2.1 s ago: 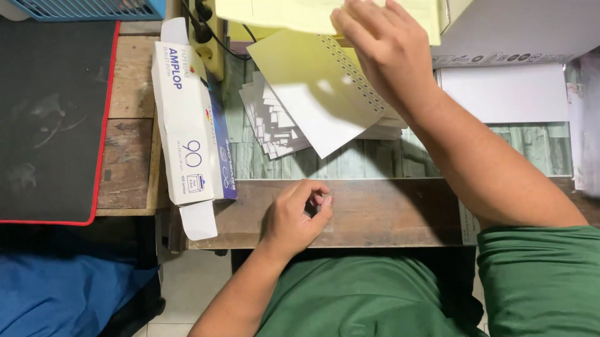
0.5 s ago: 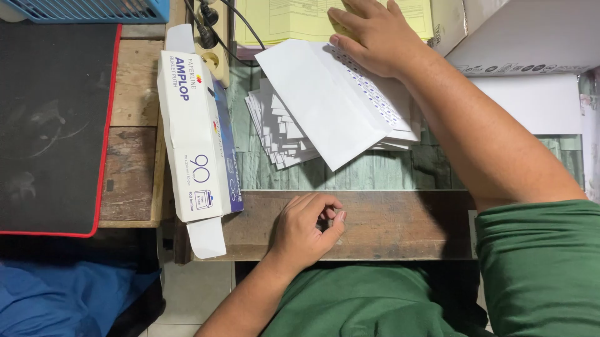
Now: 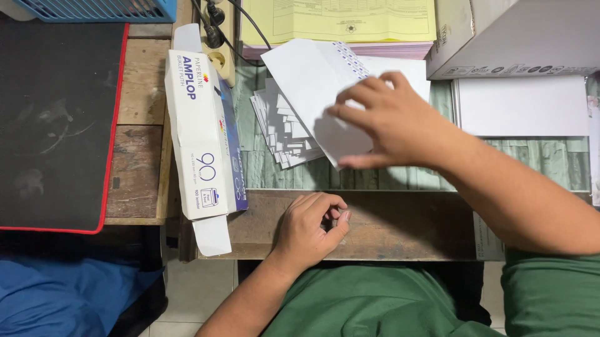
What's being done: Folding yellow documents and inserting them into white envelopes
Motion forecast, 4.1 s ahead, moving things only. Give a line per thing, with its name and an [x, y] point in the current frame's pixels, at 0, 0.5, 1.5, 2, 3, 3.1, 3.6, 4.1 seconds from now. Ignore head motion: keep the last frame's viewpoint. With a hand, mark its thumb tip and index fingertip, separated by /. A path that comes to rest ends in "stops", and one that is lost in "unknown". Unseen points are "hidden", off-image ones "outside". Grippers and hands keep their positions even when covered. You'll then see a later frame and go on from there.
white envelope: [326, 98] [345, 148] [512, 111] [560, 88] [561, 117] stops
white envelope: [394, 75] [394, 75] [394, 75] [394, 75] [370, 106] [369, 105] [397, 120] [449, 124]
left hand: [345, 214]/[343, 211] [356, 230]/[347, 230] [431, 182]/[424, 153] [418, 162]/[417, 161] [365, 139]/[376, 114] [365, 141]/[375, 120] [390, 145]/[400, 144] [456, 184]/[449, 172]
right hand: [344, 163]/[328, 108] [418, 172]/[419, 159] [493, 132]/[502, 99] [566, 92]/[549, 82] [501, 121]/[489, 101] [499, 121]/[487, 104] [479, 134]/[456, 134] [425, 211]/[415, 153]

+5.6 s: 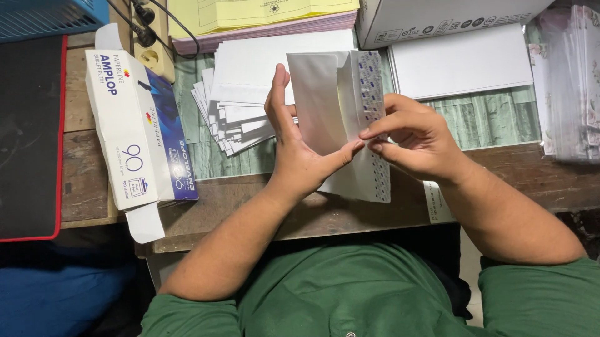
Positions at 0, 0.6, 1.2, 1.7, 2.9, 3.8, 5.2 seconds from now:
white envelope: [337, 124] [339, 115] [313, 108] [328, 94] [358, 99] [536, 61] [481, 61]
yellow printed form: hidden hidden [383, 99] [328, 117] [323, 118] [317, 117] [321, 122]
left hand: [361, 145]/[280, 71] [357, 145]/[285, 79] [346, 128]/[302, 94] [330, 122]/[315, 91] [313, 107]/[325, 102] [308, 109]/[306, 127] [312, 110]/[312, 129]
right hand: [370, 144]/[365, 133] [355, 135]/[355, 122] [416, 110]/[408, 100] [379, 115]/[357, 104] [377, 118]/[367, 85] [585, 35]/[527, 14] [540, 40]/outside

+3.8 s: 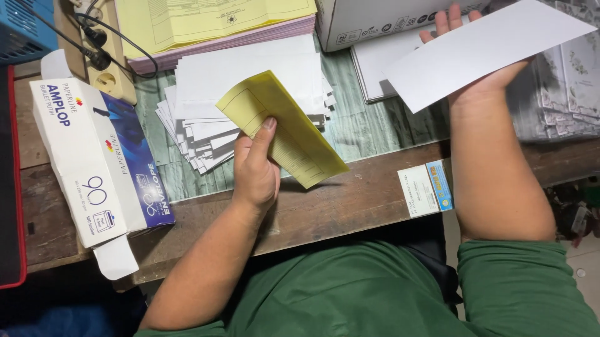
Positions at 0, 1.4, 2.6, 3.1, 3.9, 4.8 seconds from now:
white envelope: [487, 54] [436, 58] [417, 61] stops
yellow printed form: [283, 129] [288, 134] [296, 133] [314, 119] [318, 98] [331, 80]
left hand: [273, 123]/[273, 141] [277, 122]/[280, 142] [281, 132]/[278, 140] [307, 138]/[300, 111] [287, 149]/[286, 106] [275, 120]/[256, 96]
right hand: [528, 26]/[475, 8] [489, 33]/outside [373, 81]/[365, 70] [336, 129]/[341, 111] [365, 79]/[359, 80] [429, 43]/[418, 55]

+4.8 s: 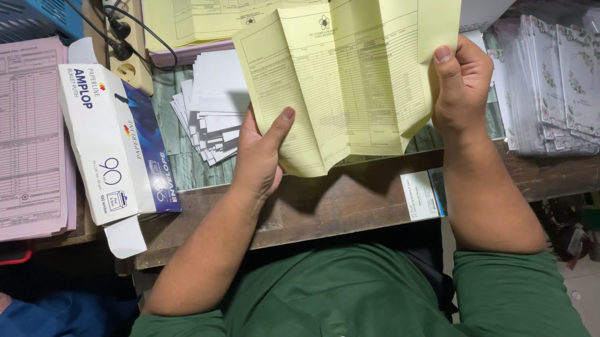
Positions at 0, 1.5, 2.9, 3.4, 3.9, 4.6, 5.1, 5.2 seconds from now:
yellow printed form: [345, 80] [344, 183] [334, 182] stops
left hand: [290, 113]/[272, 92] [352, 220]/[340, 182] [324, 225]/[291, 165] [315, 225]/[287, 165] [318, 229]/[273, 165] [329, 214]/[296, 153] [318, 237]/[286, 153] [317, 238]/[287, 153]
right hand: [441, 49]/[429, 61] [348, 197]/[339, 166] [357, 193]/[369, 147] [298, 206]/[301, 159] [363, 173]/[380, 130] [363, 170]/[379, 128] [325, 201]/[326, 159] [306, 222]/[301, 177]

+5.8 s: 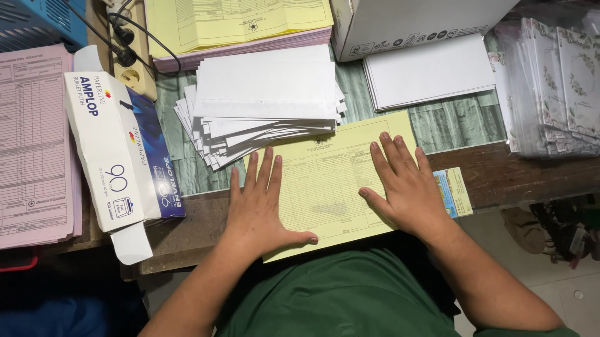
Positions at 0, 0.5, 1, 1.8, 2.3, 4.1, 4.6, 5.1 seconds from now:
yellow printed form: [335, 184] [335, 184] [335, 183] [336, 185] [335, 188] [220, 5] [236, 15] [232, 26]
left hand: [319, 244]/[279, 159] [361, 233]/[321, 170] [334, 238]/[286, 178] [308, 263]/[293, 203] [293, 259]/[293, 240] [346, 188]/[357, 186] [345, 184]/[355, 184] [343, 183]/[353, 182]
right hand: [359, 192]/[372, 147] [360, 192]/[372, 146] [360, 191]/[373, 146] [363, 191]/[374, 144] [361, 271]/[345, 217] outside [275, 39]/[246, 17] [244, 60]/[237, 37]

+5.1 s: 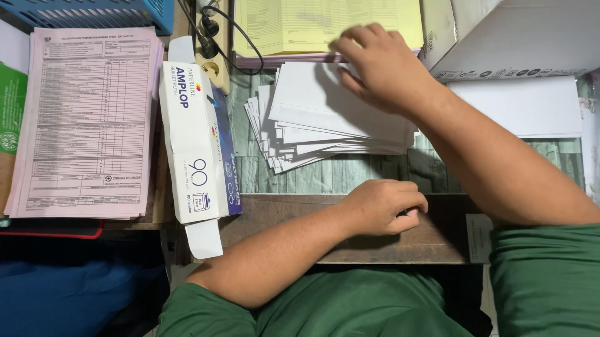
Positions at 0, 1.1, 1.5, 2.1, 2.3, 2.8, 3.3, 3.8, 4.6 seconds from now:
white envelope: [337, 103] [414, 185] [424, 178] [394, 134] [367, 114] [413, 202] [428, 218] stops
yellow printed form: hidden hidden [404, 194] [430, 137] [453, 106] [438, 99] [412, 123] [409, 136] [413, 106]
left hand: [412, 211]/[422, 211] [433, 192]/[392, 108] [411, 184]/[379, 112] [401, 160]/[344, 100] [386, 131]/[313, 79] [373, 151]/[393, 127] [372, 130]/[374, 111] [403, 160]/[404, 117] [342, 107]/[339, 115]
right hand: [337, 71]/[333, 47] [481, 155]/[460, 146] [463, 176]/[444, 165] [432, 147]/[437, 150] [481, 117]/[483, 117] [452, 116]/[462, 98] [431, 129]/[436, 111] [417, 134]/[418, 126] [503, 90]/[502, 96]

